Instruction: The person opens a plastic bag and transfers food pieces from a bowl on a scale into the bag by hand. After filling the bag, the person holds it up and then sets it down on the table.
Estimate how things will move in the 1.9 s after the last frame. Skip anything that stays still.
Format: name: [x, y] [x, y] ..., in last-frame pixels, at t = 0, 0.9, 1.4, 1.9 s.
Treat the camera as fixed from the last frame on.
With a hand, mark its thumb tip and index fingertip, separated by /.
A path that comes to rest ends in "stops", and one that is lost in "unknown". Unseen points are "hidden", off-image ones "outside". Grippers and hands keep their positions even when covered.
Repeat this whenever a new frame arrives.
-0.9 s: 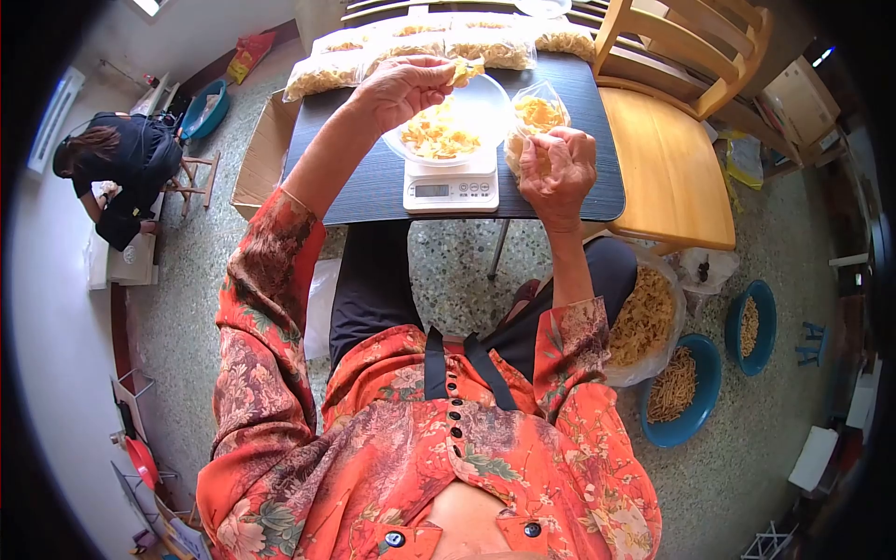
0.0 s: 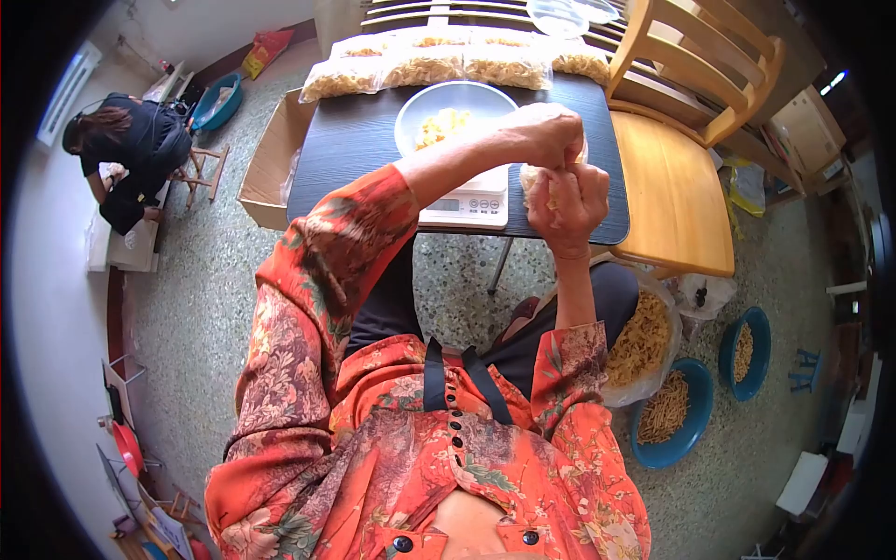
pinch of yellow food pieces: hidden hidden [467, 145] [475, 102]
left hand: [557, 164]/[562, 160] [457, 158]/[468, 136] [465, 145]/[464, 139] [478, 92]/[479, 89]

